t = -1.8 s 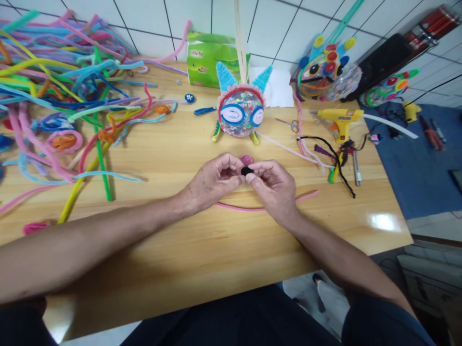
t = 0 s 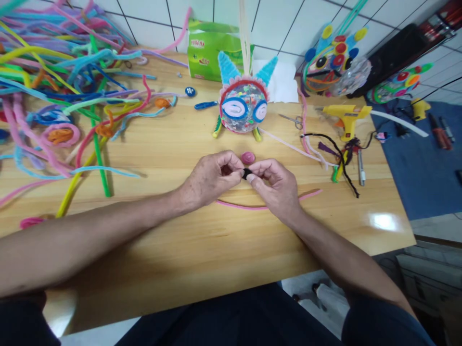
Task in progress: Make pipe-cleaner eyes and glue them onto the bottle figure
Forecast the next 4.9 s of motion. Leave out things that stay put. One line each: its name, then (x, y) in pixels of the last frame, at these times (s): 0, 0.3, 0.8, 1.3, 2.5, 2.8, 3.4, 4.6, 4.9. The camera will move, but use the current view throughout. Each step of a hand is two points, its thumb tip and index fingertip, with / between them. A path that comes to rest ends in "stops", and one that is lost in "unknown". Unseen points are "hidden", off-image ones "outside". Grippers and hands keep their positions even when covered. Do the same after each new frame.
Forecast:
left hand: (243, 174)/(238, 175) (242, 169)/(240, 169) (244, 167)/(242, 172) (248, 176)/(240, 176) (240, 174)/(244, 175) (241, 175)/(241, 179) (243, 173)/(241, 177) (249, 176)/(242, 180) (250, 178)/(247, 180)
right hand: (249, 176)/(251, 173) (253, 173)/(253, 166) (250, 174)/(251, 169) (252, 176)/(252, 170) (254, 175)/(249, 178) (253, 175)/(248, 177) (250, 178)/(242, 172) stops

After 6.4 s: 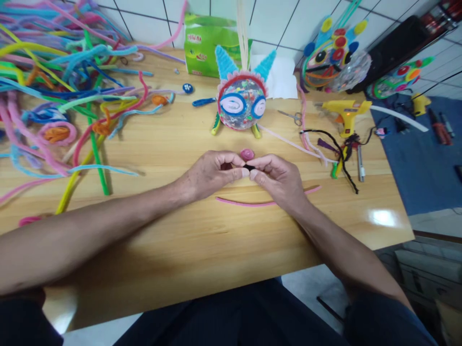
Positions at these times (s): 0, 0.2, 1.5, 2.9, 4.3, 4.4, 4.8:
black pipe-cleaner coil: (249, 168) (250, 164) (248, 152) stops
left hand: (248, 174)/(243, 177) (248, 172)/(243, 175) (235, 170)/(246, 159) stops
right hand: (248, 173)/(246, 168) (249, 171)/(248, 163) (250, 159)/(246, 152) (252, 155)/(247, 153) (255, 156)/(251, 147) (254, 156)/(250, 148) (252, 156)/(245, 153)

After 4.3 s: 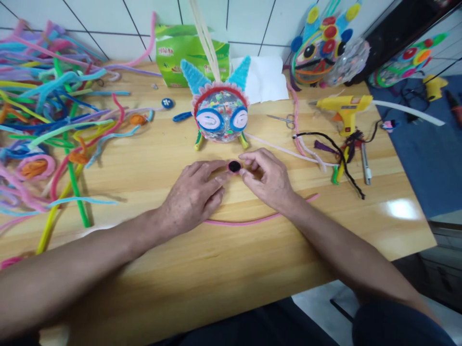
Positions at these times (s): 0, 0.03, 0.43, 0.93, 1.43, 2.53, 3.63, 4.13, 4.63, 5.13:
black pipe-cleaner coil: (234, 166) (234, 166) (232, 167) (234, 165) (231, 163) (225, 158) stops
pink pipe cleaner: (263, 219) (263, 219) (263, 219) (263, 219) (263, 219) (263, 219) (247, 201) (241, 190) (291, 181) (292, 186)
left hand: (222, 188)/(234, 175) (222, 188)/(234, 176) (224, 188)/(234, 176) (222, 186)/(230, 180) (215, 176)/(221, 174) (229, 162)/(224, 154) (217, 212)/(218, 200) (232, 200)/(232, 204) (224, 197)/(223, 197) (224, 200)/(225, 202)
right hand: (242, 169)/(237, 160) (242, 169)/(237, 162) (240, 169)/(233, 167) (236, 172)/(233, 159) (230, 172)/(230, 161) (254, 194)/(248, 195) (252, 205)/(252, 207) (249, 193)/(246, 199) (237, 194)/(236, 197) (237, 198)/(234, 202)

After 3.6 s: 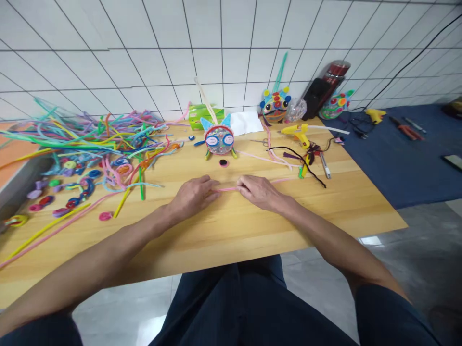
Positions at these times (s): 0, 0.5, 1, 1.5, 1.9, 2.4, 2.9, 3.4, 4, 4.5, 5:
pink pipe cleaner: (237, 188) (233, 181) (264, 173) (264, 176) (263, 177) (270, 157) (250, 175) (261, 184) (251, 175) (257, 173) (249, 173)
left hand: (216, 190)/(217, 187) (226, 184)/(226, 188) (222, 185)/(221, 187) (221, 185)/(223, 189) (219, 172)/(216, 179) (213, 160)/(209, 166) (221, 130)/(217, 143) (227, 150)/(227, 155) (226, 134)/(223, 144) (225, 143)/(220, 148) (223, 127)/(219, 143)
right hand: (239, 187)/(239, 190) (234, 177)/(234, 181) (229, 181)/(229, 184) (229, 183)/(227, 186) (223, 174)/(224, 178) (218, 162)/(219, 165) (219, 139)/(225, 146) (234, 154)/(239, 159) (223, 140)/(234, 149) (221, 144)/(231, 152) (223, 138)/(230, 145)

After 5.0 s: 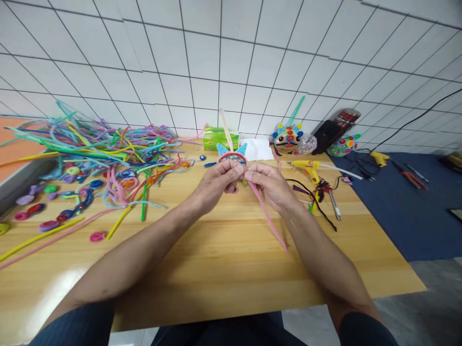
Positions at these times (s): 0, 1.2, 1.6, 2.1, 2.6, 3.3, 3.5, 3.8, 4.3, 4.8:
pink pipe cleaner: (266, 213) (265, 216) (264, 215) (255, 215) (263, 219) (259, 214) (256, 212) (265, 218) (263, 214) (252, 207)
left hand: (249, 167)/(239, 178) (250, 177)/(238, 180) (251, 175)/(241, 178) (250, 169)/(237, 177) (244, 179)/(238, 182) (249, 176)/(239, 178) (248, 170)/(239, 176) (251, 184)/(241, 182) (250, 176)/(243, 179) (248, 172)/(241, 176)

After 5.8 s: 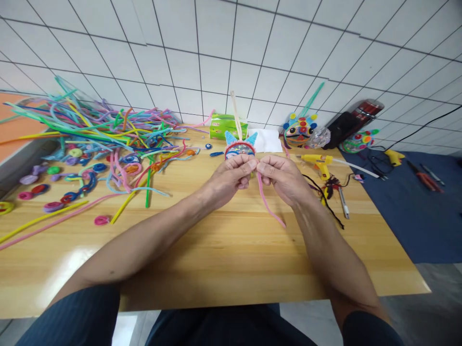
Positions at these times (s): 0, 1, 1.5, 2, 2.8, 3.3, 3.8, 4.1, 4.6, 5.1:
pink pipe cleaner: (263, 199) (272, 196) (264, 193) (256, 172) (256, 166) (254, 170) (257, 166) (253, 168) (254, 168) (255, 164)
left hand: (264, 161)/(254, 168) (263, 168)/(255, 170) (259, 162)/(251, 166) (254, 169)/(250, 173) (256, 163)/(249, 167) (253, 169)/(251, 172) (258, 165)/(252, 168) (252, 166)/(250, 171) (255, 168)/(251, 171) (260, 162)/(250, 165)
right hand: (255, 164)/(261, 174) (258, 168)/(261, 172) (255, 165)/(256, 169) (259, 173)/(260, 176) (255, 167)/(255, 170) (259, 171)/(259, 175) (257, 167)/(258, 171) (258, 169)/(257, 174) (258, 169)/(256, 173) (255, 165)/(255, 167)

